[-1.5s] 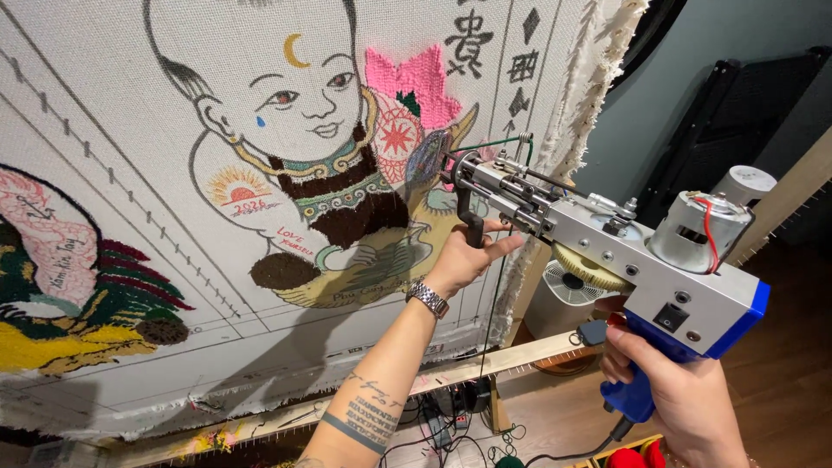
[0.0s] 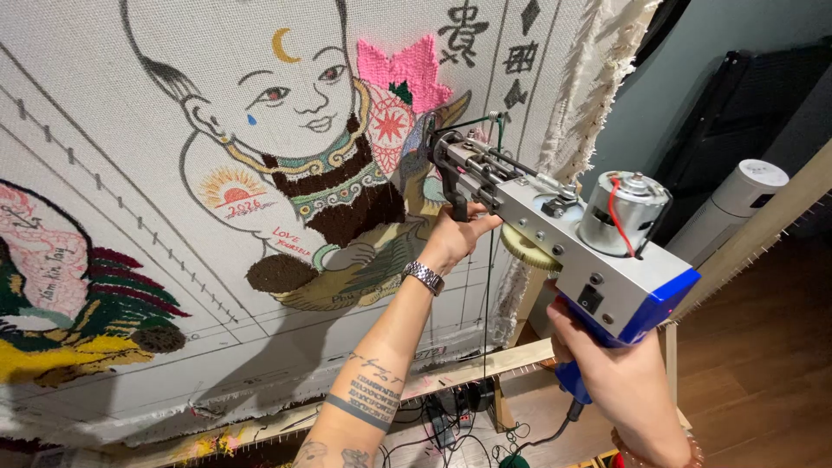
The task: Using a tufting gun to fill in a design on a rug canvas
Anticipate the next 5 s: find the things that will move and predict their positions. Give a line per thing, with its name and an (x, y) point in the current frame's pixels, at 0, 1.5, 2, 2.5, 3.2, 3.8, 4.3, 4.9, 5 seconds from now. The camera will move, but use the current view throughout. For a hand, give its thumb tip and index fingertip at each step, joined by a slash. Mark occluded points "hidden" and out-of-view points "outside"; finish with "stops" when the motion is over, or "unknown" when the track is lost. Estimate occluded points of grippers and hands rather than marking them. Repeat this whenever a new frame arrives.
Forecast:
silver and blue tufting gun: (572, 247) (641, 264) (702, 268) (689, 273) (617, 262) (614, 257) (582, 244) (554, 240) (552, 248)
left hand: (500, 217)/(489, 211) (517, 243)/(525, 242) (451, 160)/(427, 144) (433, 176)/(431, 170) (510, 243)/(496, 230) (504, 238)/(500, 238) (504, 225)/(491, 221) (490, 213)/(472, 206) (492, 219)/(475, 208)
right hand: (553, 312)/(558, 304) (622, 329)/(629, 333) (670, 341)/(681, 327) (662, 344)/(664, 330) (604, 334)/(613, 329) (597, 328)/(606, 317) (569, 314)/(579, 309) (532, 307)/(531, 309) (530, 318)/(530, 311)

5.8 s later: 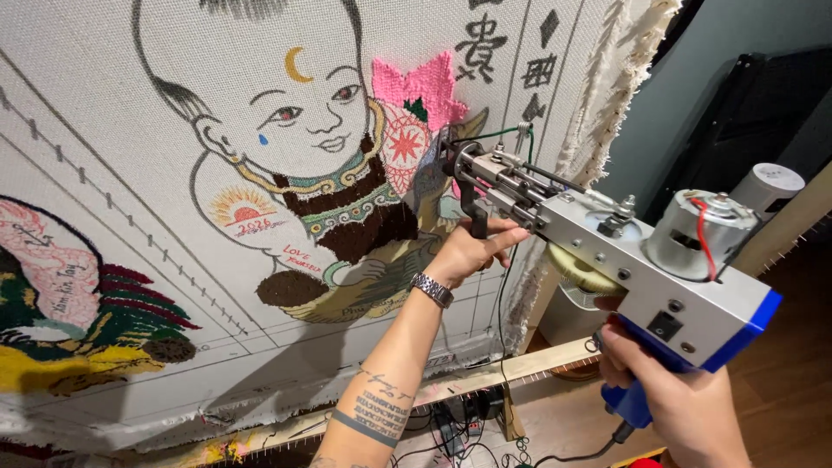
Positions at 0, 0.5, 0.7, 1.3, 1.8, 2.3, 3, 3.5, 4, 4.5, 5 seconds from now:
silver and blue tufting gun: (624, 263) (679, 290) (650, 281) (620, 266) (691, 280) (733, 284) (689, 280) (697, 281) (694, 281) (709, 287) (690, 281)
left hand: (525, 236)/(521, 231) (546, 266)/(542, 255) (538, 266)/(531, 250) (528, 250)/(516, 238) (498, 250)/(484, 209) (452, 156)/(443, 150) (459, 220)/(464, 225) (461, 170)/(459, 170) (460, 172)/(461, 181) (458, 195)/(456, 203) (527, 271)/(524, 245)
right hand: (608, 332)/(617, 331) (661, 372)/(663, 372) (639, 363)/(648, 357) (608, 345)/(618, 339) (675, 358)/(689, 351) (713, 366)/(739, 365) (674, 356)/(682, 344) (676, 360)/(688, 352) (676, 360)/(682, 353) (687, 369)/(703, 356) (674, 364)/(681, 362)

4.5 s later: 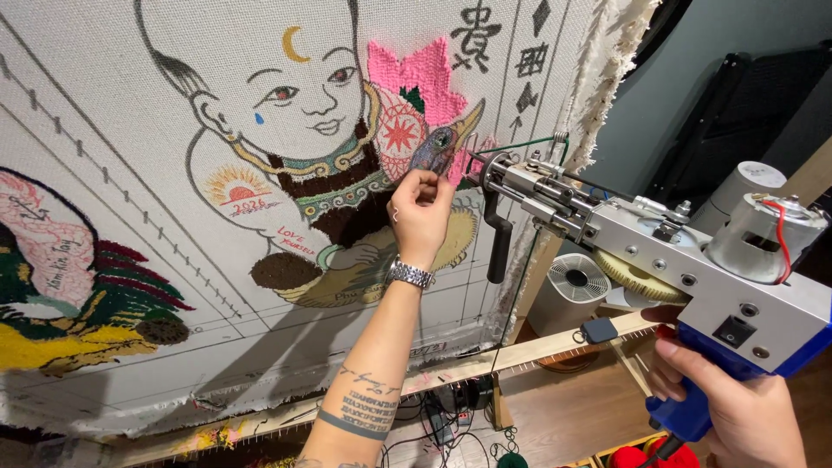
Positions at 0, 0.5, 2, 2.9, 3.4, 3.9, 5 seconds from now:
silver and blue tufting gun: (679, 266) (662, 262) (576, 242) (601, 237) (671, 257) (672, 263) (658, 263)
left hand: (445, 180)/(444, 188) (510, 254)/(509, 230) (504, 216)/(491, 210) (510, 215)/(507, 214) (537, 236)/(534, 242) (511, 231)/(513, 216) (437, 197)/(445, 196)
right hand: (656, 344)/(672, 331) (643, 338)/(650, 336) (562, 309)/(563, 302) (588, 305)/(596, 291) (651, 327)/(656, 317) (650, 335)/(663, 332) (638, 339)/(649, 337)

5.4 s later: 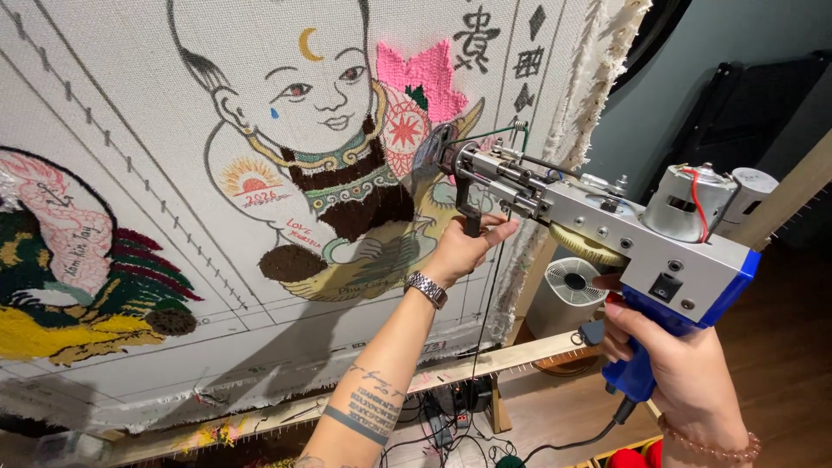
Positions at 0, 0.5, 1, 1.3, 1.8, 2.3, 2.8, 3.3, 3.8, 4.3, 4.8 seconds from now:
silver and blue tufting gun: (627, 237) (614, 229) (571, 227) (554, 225) (562, 222) (605, 223) (670, 244) (684, 245) (643, 252) (618, 239) (621, 243)
left hand: (513, 225)/(507, 229) (513, 222)/(509, 226) (499, 208)/(489, 206) (498, 200)/(487, 209) (497, 196)/(491, 190) (510, 213)/(510, 217) (538, 228)/(533, 232) (441, 143)/(456, 145) (468, 237)/(476, 221) (503, 238)/(505, 219) (511, 239)/(505, 236)
right hand: (606, 309)/(599, 290) (597, 302)/(599, 280) (556, 293)/(561, 294) (541, 288)/(544, 275) (541, 278)/(547, 283) (588, 289)/(600, 282) (643, 314)/(662, 314) (657, 316)/(672, 323) (627, 322)/(632, 315) (601, 308)/(604, 299) (604, 312)/(610, 304)

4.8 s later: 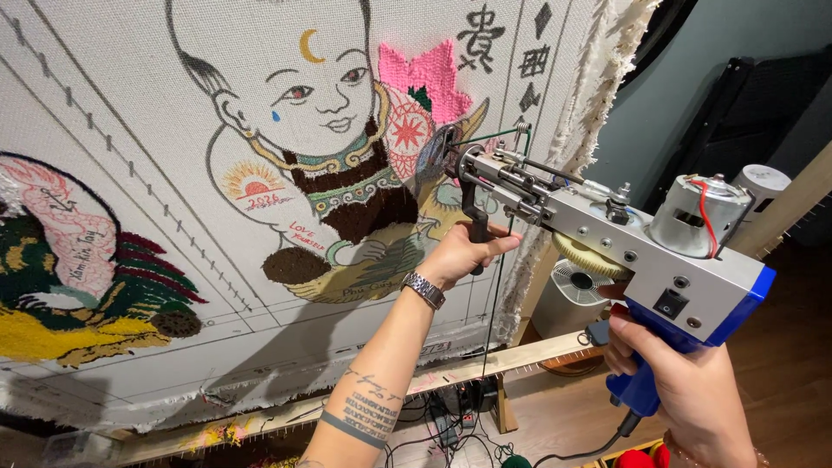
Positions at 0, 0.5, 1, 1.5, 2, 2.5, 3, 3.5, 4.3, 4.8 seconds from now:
silver and blue tufting gun: (629, 247) (605, 236) (554, 245) (555, 231) (567, 230) (652, 245) (646, 252) (627, 249) (552, 239) (556, 243)
left hand: (515, 241)/(510, 239) (514, 233)/(513, 222) (498, 214)/(495, 218) (499, 202)/(488, 191) (506, 196)/(489, 191) (529, 224)/(522, 222) (531, 235)/(525, 231) (523, 236)/(511, 230) (492, 209)/(489, 209) (497, 206)/(490, 199)
right hand: (611, 319)/(617, 310) (589, 306)/(597, 296) (540, 308)/(542, 292) (538, 289)/(538, 279) (545, 282)/(542, 276) (629, 316)/(639, 320) (628, 326)/(647, 324) (608, 319)/(622, 314) (536, 300)/(536, 288) (524, 305)/(526, 305)

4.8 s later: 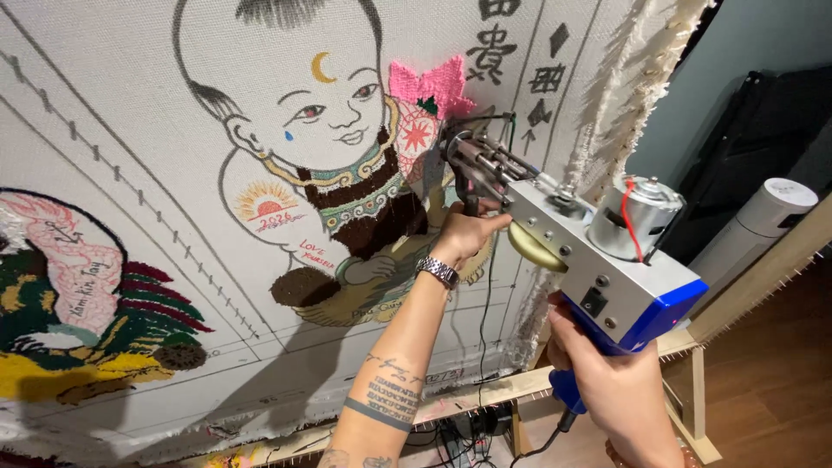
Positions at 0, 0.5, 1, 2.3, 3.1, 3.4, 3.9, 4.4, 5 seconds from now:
silver and blue tufting gun: (575, 250) (636, 237) (728, 248) (709, 257) (705, 261) (707, 261) (715, 268) (706, 266) (708, 276)
left hand: (508, 216)/(498, 210) (526, 219)/(519, 228) (507, 193)/(479, 187) (447, 160)/(448, 154) (441, 150)/(445, 138) (437, 143)/(439, 141) (436, 142)/(439, 135) (441, 162)/(441, 148) (445, 144)/(445, 136)
right hand: (555, 314)/(556, 313) (623, 305)/(632, 295) (707, 325)/(708, 326) (691, 335)/(682, 320) (687, 338)/(703, 346) (687, 340)/(696, 331) (696, 351)/(705, 343) (687, 349)/(705, 346) (696, 358)/(696, 348)

